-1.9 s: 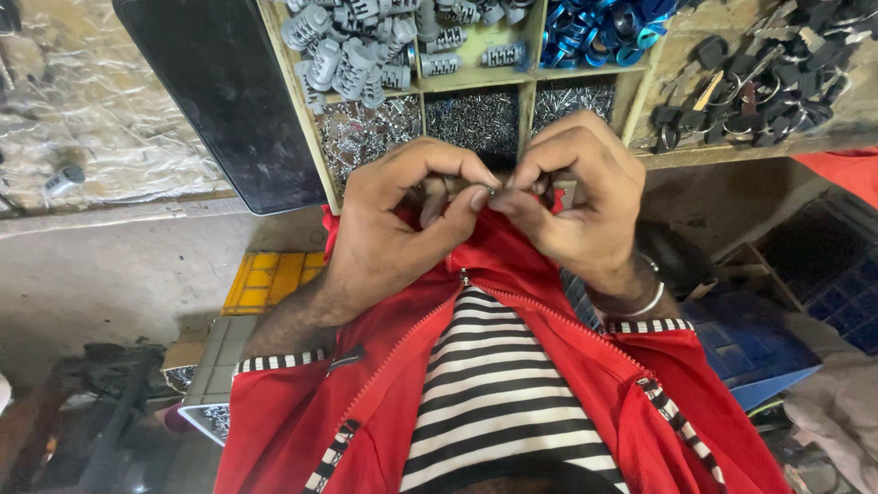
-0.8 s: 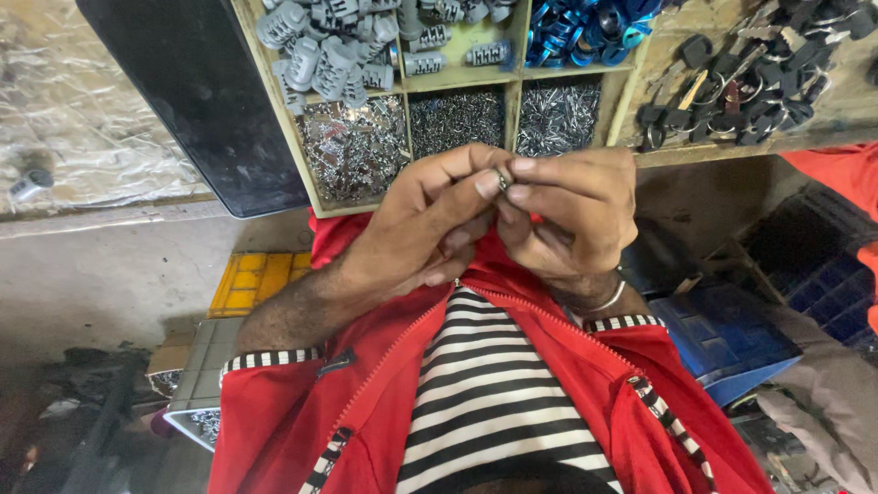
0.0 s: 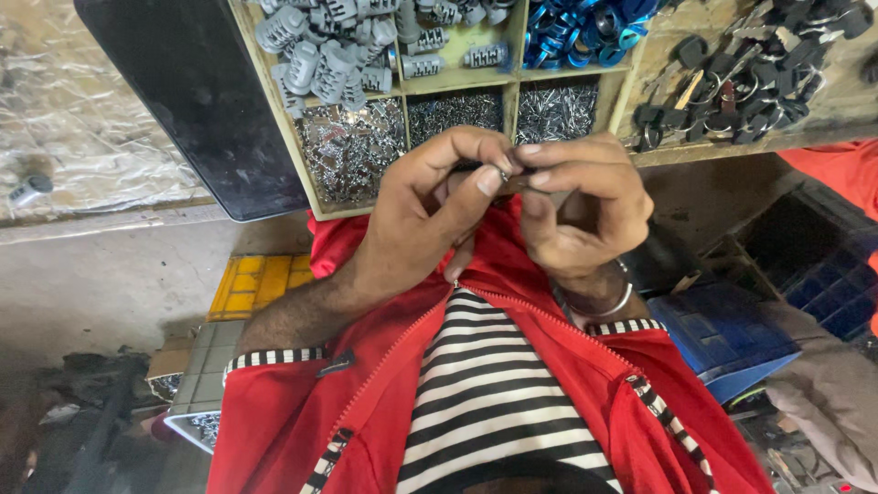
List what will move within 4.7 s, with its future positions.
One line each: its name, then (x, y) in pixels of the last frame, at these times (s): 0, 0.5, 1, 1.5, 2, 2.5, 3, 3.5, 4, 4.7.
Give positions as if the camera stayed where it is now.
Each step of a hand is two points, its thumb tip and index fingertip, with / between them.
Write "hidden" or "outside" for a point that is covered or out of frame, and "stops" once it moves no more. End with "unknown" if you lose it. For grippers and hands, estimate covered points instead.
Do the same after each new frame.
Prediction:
small metal lock shutter: (505, 176) (517, 193) (505, 193) (519, 197) (510, 171) (478, 191) (429, 188) (469, 212) hidden hidden
grey lock cylinder: hidden hidden hidden hidden hidden hidden hidden (509, 192) (478, 196) (466, 183)
left hand: (491, 176)/(509, 167) (501, 202)/(506, 188) (490, 200)/(495, 183) (510, 202)/(511, 190) (494, 169)/(521, 171) (469, 205)/(468, 187) (422, 190)/(411, 179) (458, 209)/(456, 194) (461, 204)/(441, 192) (464, 183)/(431, 174)
right hand: (520, 186)/(549, 170) (572, 139)/(589, 133) (560, 145)/(576, 137) (584, 154)/(602, 144) (509, 170)/(544, 178) (475, 198)/(488, 198) (494, 3)/outside (506, 197)/(506, 163) (491, 182)/(487, 172) (488, 184)/(484, 168)

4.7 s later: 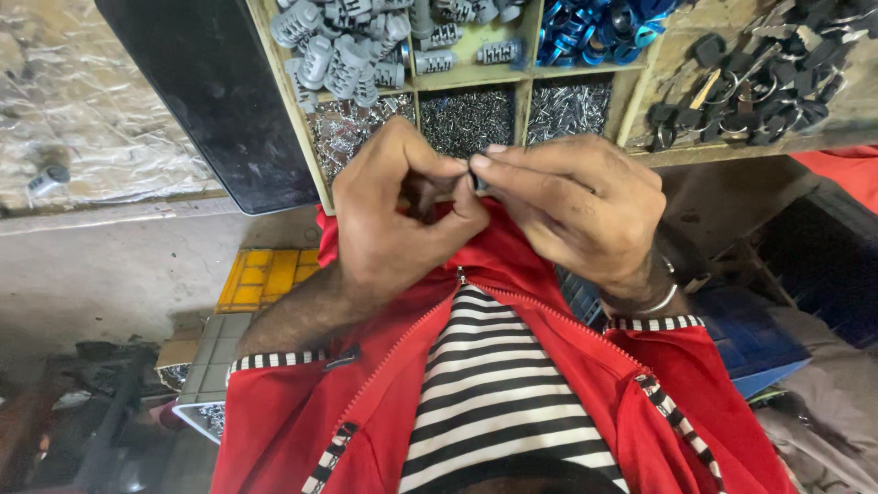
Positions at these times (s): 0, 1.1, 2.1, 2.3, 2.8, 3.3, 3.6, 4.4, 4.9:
grey lock cylinder: (477, 180) (512, 194) (511, 225) (511, 217) (478, 210) (480, 260) hidden hidden hidden
blue metal cap: hidden (530, 184) (529, 232) (529, 226) (499, 214) (510, 245) hidden hidden hidden
black-headed keys on a ring: hidden hidden hidden hidden (539, 223) (563, 240) hidden hidden hidden
left hand: (475, 179)/(442, 170) (499, 220)/(522, 166) (512, 245)/(530, 213) (511, 232)/(533, 204) (483, 227)/(495, 193) (425, 292)/(430, 238) (389, 162)/(375, 140) (397, 183)/(375, 177) (402, 191)/(393, 179)
right hand: (499, 181)/(496, 165) (546, 184)/(566, 156) (651, 96)/(707, 70) (667, 103)/(729, 80) (540, 221)/(534, 201) (550, 247)/(517, 233) (468, 165)/(467, 132) (455, 161)/(453, 139) (476, 164)/(473, 146)

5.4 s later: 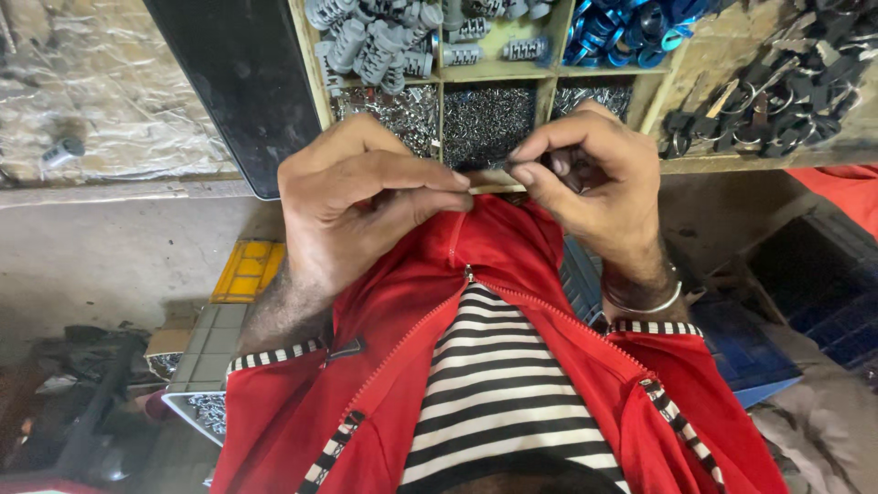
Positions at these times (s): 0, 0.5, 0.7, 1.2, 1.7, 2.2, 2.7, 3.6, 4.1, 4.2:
small metal lock shutter: (469, 192) (497, 172) (510, 180) (502, 178) (493, 168) (516, 182) (531, 195) (550, 202) stops
left hand: (461, 201)/(456, 165) (487, 184)/(486, 153) (491, 193)/(502, 164) (487, 185)/(491, 160) (476, 177)/(483, 150) (500, 188)/(509, 168) (510, 205)/(524, 181) (530, 209)/(539, 190) (529, 207)/(537, 196) (537, 209)/(544, 196)
right hand: (521, 171)/(531, 151) (549, 170)/(546, 160) (543, 181)/(533, 169) (513, 180)/(523, 165) (542, 152)/(557, 133) (554, 159)/(569, 142) (572, 146)/(588, 133) (598, 159)/(611, 154) (619, 160)/(638, 147) (616, 173)/(637, 159)

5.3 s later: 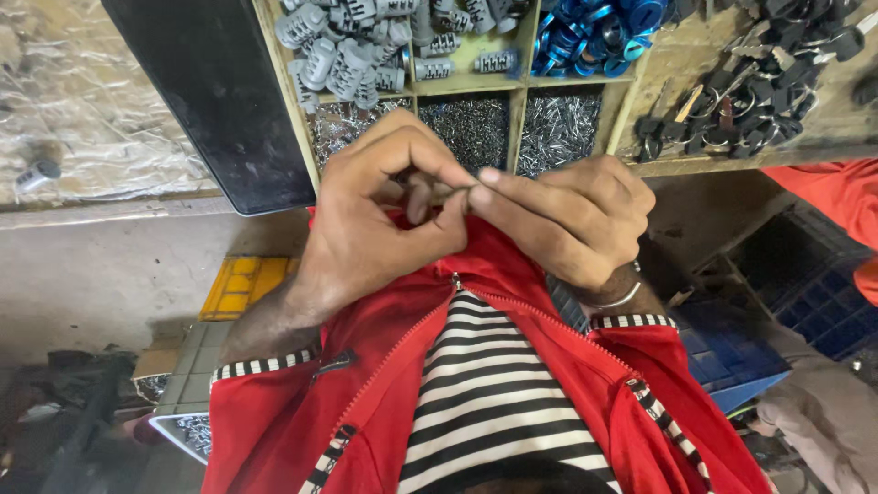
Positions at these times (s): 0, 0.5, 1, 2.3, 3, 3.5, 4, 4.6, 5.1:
grey lock cylinder: hidden hidden (499, 194) (481, 189) (522, 203) (510, 220) (479, 197) (485, 188) (500, 244)
blue metal cap: hidden hidden hidden hidden (576, 91) (561, 191) (502, 183) (510, 218) (517, 249)
left hand: (462, 206)/(456, 192) (439, 188)/(431, 177) (473, 202)/(464, 187) (474, 221)/(489, 183) (510, 224)/(534, 186) (492, 234)/(520, 202) (472, 210)/(493, 181) (473, 211)/(488, 163) (504, 272)/(505, 226)
right hand: (481, 202)/(482, 191) (494, 32)/(508, 2) (494, 194)/(520, 171) (592, 100)/(571, 79) (592, 90)/(603, 83) (548, 186)/(575, 178) (506, 194)/(538, 171) (516, 206)/(514, 190) (553, 211)/(549, 187)

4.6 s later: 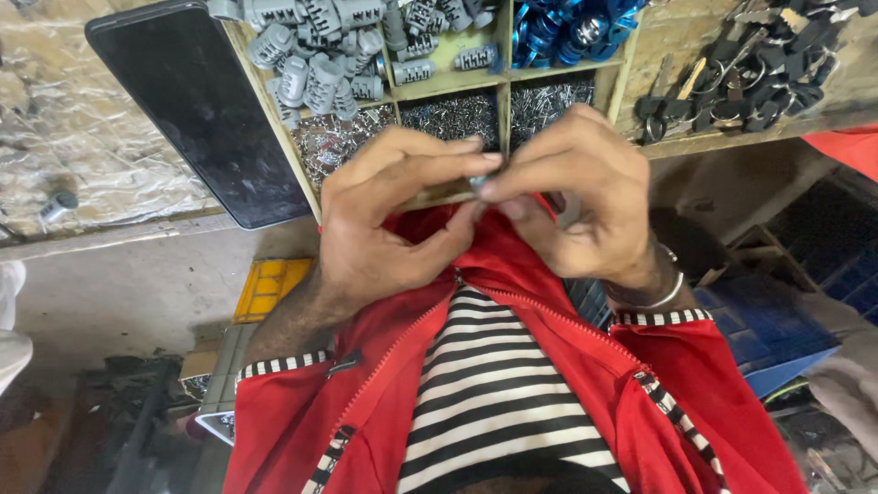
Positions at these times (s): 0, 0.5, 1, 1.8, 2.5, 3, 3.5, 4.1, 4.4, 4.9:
grey lock cylinder: (479, 182) (497, 240) (491, 212) hidden hidden hidden hidden hidden hidden hidden
blue metal cap: (506, 212) (514, 243) (512, 219) (497, 215) hidden hidden hidden hidden hidden hidden
black-headed keys on a ring: hidden hidden (800, 18) (490, 191) hidden hidden hidden hidden hidden hidden
left hand: (469, 207)/(478, 158) (503, 267)/(499, 221) (498, 235)/(508, 197) (489, 238)/(496, 216) (375, 173)/(359, 164) (380, 178)/(359, 169) (407, 226)/(400, 202) (430, 184)/(423, 168) (455, 197)/(459, 173) (465, 194)/(467, 161)
right hand: (513, 198)/(508, 183) (549, 202)/(544, 177) (762, 56)/(817, 30) (520, 245)/(536, 222) (513, 132)/(517, 108) (465, 160)/(473, 154) (454, 163)/(460, 139) (473, 162)/(488, 150) (502, 172)/(509, 156) (515, 181)/(505, 170)

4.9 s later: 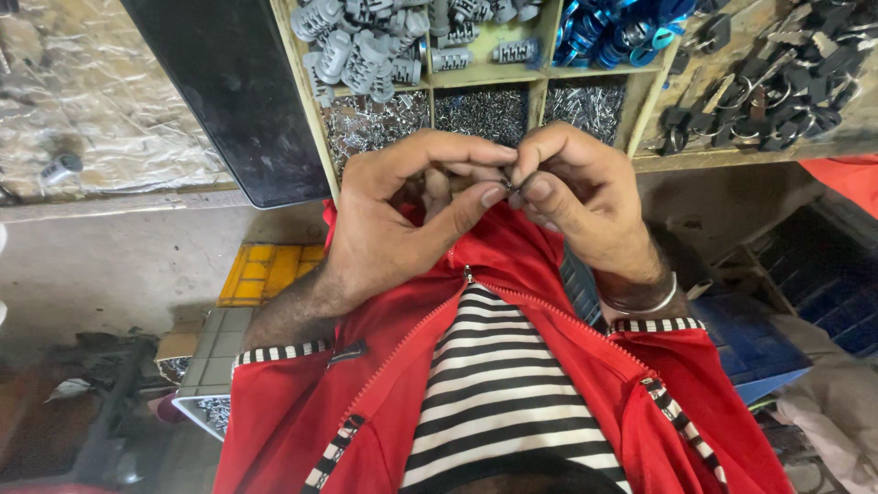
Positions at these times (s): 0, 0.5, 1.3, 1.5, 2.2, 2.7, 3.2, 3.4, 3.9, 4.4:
small metal lock shutter: (508, 182) (511, 184) (488, 179) (490, 176) (494, 187) (482, 180) (495, 177) (496, 176) (491, 181) (523, 196)
left hand: (487, 192)/(492, 158) (490, 195)/(494, 169) (474, 191)/(472, 174) (474, 189)/(471, 173) (478, 197)/(480, 181) (474, 188)/(467, 169) (483, 187)/(476, 167) (486, 184)/(481, 165) (480, 186)/(481, 170) (506, 204)/(511, 185)
right hand: (535, 182)/(523, 171) (539, 179)/(523, 171) (522, 150)/(539, 138) (507, 174)/(512, 156) (503, 185)/(516, 174) (508, 158)/(523, 141) (504, 166)/(518, 163) (508, 168)/(526, 164) (557, 139)/(571, 126) (581, 162)/(588, 148)

